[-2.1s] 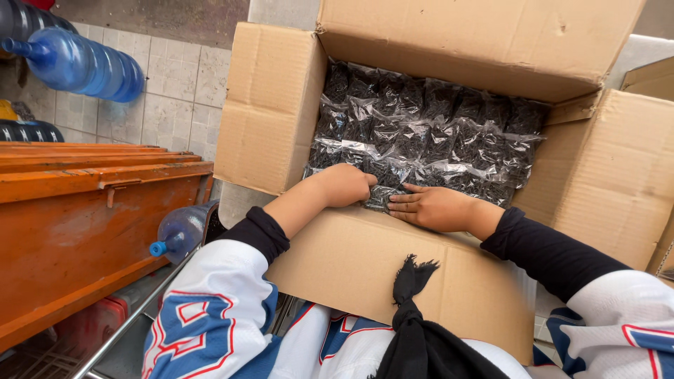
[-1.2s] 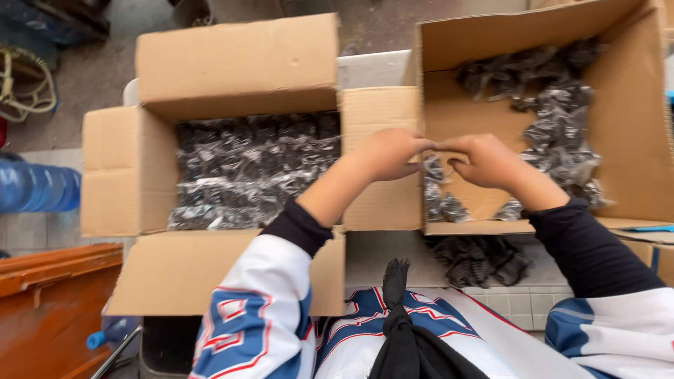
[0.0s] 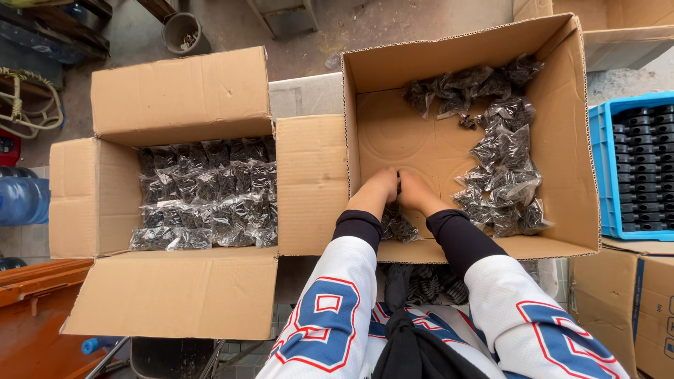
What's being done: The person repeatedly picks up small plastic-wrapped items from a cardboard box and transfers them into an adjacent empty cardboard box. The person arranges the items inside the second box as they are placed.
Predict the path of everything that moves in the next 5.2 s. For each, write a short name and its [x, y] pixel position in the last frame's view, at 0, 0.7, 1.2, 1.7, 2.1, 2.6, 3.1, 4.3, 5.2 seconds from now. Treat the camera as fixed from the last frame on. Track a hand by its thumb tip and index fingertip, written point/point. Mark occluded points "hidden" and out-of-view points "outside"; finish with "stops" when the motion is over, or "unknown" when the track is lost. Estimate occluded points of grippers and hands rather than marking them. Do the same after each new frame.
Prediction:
plastic-wrapped packet of dark parts: [398, 184] [354, 188] [262, 199] [291, 201] [289, 199] [293, 201] hidden hidden hidden
plastic-wrapped packet of dark parts: [401, 225] [401, 225] [401, 225] [401, 225] [401, 225] [401, 225] hidden [395, 229] [438, 203]
left hand: [388, 203]/[393, 181] [348, 223]/[349, 185] [256, 216]/[263, 197] [272, 238]/[284, 212] [273, 235]/[284, 211] [273, 229]/[292, 211] [286, 220]/[284, 215] [412, 221]/[409, 221] [439, 226]/[437, 195]
right hand: [392, 195]/[393, 188] [352, 213]/[358, 198] [275, 208]/[272, 206] [292, 228]/[296, 214] [290, 230]/[293, 214] [281, 233]/[287, 217] [299, 224]/[296, 217] [390, 248]/[398, 226] [440, 221]/[442, 204]

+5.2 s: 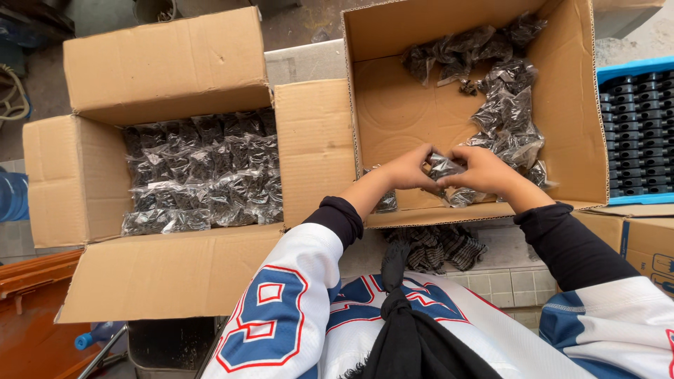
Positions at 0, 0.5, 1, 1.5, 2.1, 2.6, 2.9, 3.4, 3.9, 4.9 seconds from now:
plastic-wrapped packet of dark parts: [442, 169] [393, 171] [249, 187] [196, 206] [214, 215] [208, 220] [211, 219] [207, 213] [207, 213] hidden
left hand: [446, 191]/[441, 162] [395, 202]/[400, 168] [250, 218]/[251, 185] [194, 225]/[198, 203] [205, 225]/[211, 227] [206, 229]/[216, 230] [200, 234]/[222, 235] [205, 232]/[224, 231] [204, 230]/[223, 229] [380, 186]/[384, 175]
right hand: [445, 187]/[446, 171] [398, 186]/[399, 161] [264, 196]/[259, 172] [217, 214]/[203, 202] [244, 231]/[232, 214] [229, 223]/[218, 220] [251, 227]/[224, 232] [244, 230]/[222, 232] [241, 225]/[219, 228] [415, 194]/[400, 176]

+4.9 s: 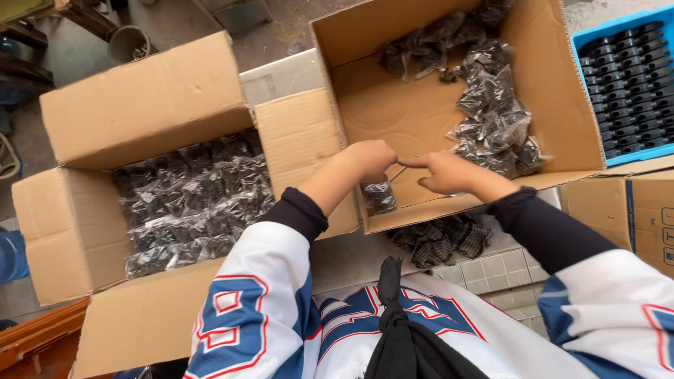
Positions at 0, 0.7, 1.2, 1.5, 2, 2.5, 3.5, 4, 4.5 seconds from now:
plastic-wrapped packet of dark parts: [379, 196] [393, 189] [424, 159] [358, 180] [241, 233] [256, 232] [262, 236] [262, 234] hidden
left hand: [384, 186]/[385, 175] [407, 199]/[407, 192] [438, 178]/[422, 168] [368, 191]/[354, 178] [229, 249]/[224, 239] [241, 253]/[254, 251] [246, 250]/[264, 244] [250, 248]/[258, 237] [388, 170]/[392, 167]
right hand: [420, 189]/[402, 173] [397, 195]/[391, 191] [420, 168]/[417, 163] [377, 187]/[367, 160] [261, 234]/[254, 222] [272, 237]/[262, 223] [278, 240]/[269, 245] [275, 233]/[256, 237] [392, 175]/[384, 169]

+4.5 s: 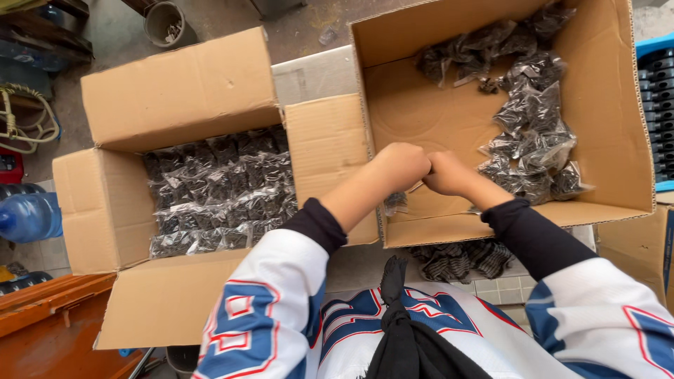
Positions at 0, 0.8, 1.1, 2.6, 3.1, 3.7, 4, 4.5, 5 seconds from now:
plastic-wrapped packet of dark parts: [395, 202] [424, 184] [434, 177] [266, 205] [272, 223] stops
left hand: [418, 177]/[423, 173] [427, 196]/[426, 182] [434, 194]/[431, 175] [291, 236]/[291, 214] [286, 232]/[291, 231] [292, 233]/[300, 231] [291, 234]/[301, 232] [289, 201]/[289, 191] [298, 181]/[302, 177]
right hand: [421, 181]/[414, 174] [407, 202]/[408, 194] [433, 176]/[428, 172] [313, 214]/[316, 213] [325, 231]/[330, 237] [311, 235]/[314, 228] [311, 235]/[314, 233] [316, 236]/[321, 238] [311, 233]/[314, 235]

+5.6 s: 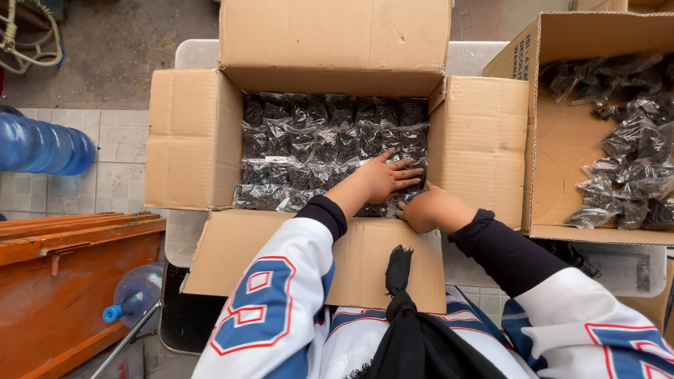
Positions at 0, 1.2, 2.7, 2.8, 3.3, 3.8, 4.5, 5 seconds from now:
plastic-wrapped packet of dark parts: hidden hidden [464, 127] [404, 127] [249, 113] [252, 114] stops
left hand: [401, 200]/[425, 185] [563, 189]/[587, 144] [491, 159]/[475, 114] [430, 168]/[416, 125] [245, 110]/[249, 82] [258, 133]/[259, 114] [274, 157]/[264, 121] [461, 131]/[462, 82]
right hand: [421, 219]/[410, 227] [569, 185]/[562, 163] [470, 138]/[473, 124] [407, 143]/[407, 124] [252, 119]/[237, 99] [270, 140]/[245, 114] [292, 158]/[266, 129] [467, 131]/[464, 86]

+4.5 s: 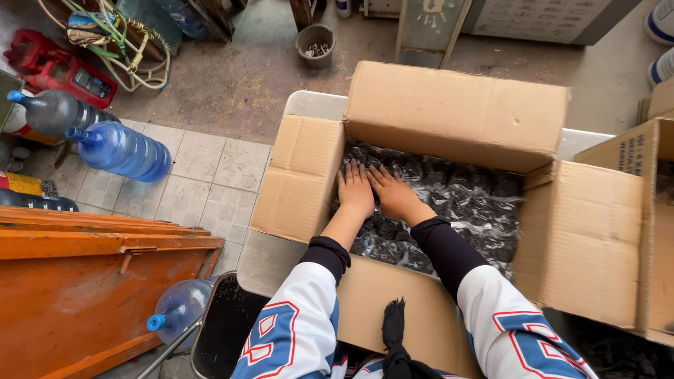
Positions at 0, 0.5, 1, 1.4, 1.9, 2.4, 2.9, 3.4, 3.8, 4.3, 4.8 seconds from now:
plastic-wrapped packet of dark parts: [673, 178] [673, 178] [673, 178] outside [649, 194] outside [536, 182] [376, 163] [372, 166] [375, 167] [404, 165]
left hand: [365, 200]/[363, 167] [574, 213]/[582, 167] outside outside/[666, 181] [667, 209]/[657, 194] outside [565, 221]/[558, 189] [373, 166]/[391, 144] [369, 199]/[375, 159] [370, 195]/[375, 161] [406, 198]/[403, 163]
right hand: [383, 205]/[364, 174] [580, 213]/[585, 171] outside outside [662, 203]/[656, 192] outside [538, 207]/[536, 189] [393, 181]/[372, 152] [386, 193]/[370, 158] [379, 191]/[374, 161] [411, 198]/[402, 163]

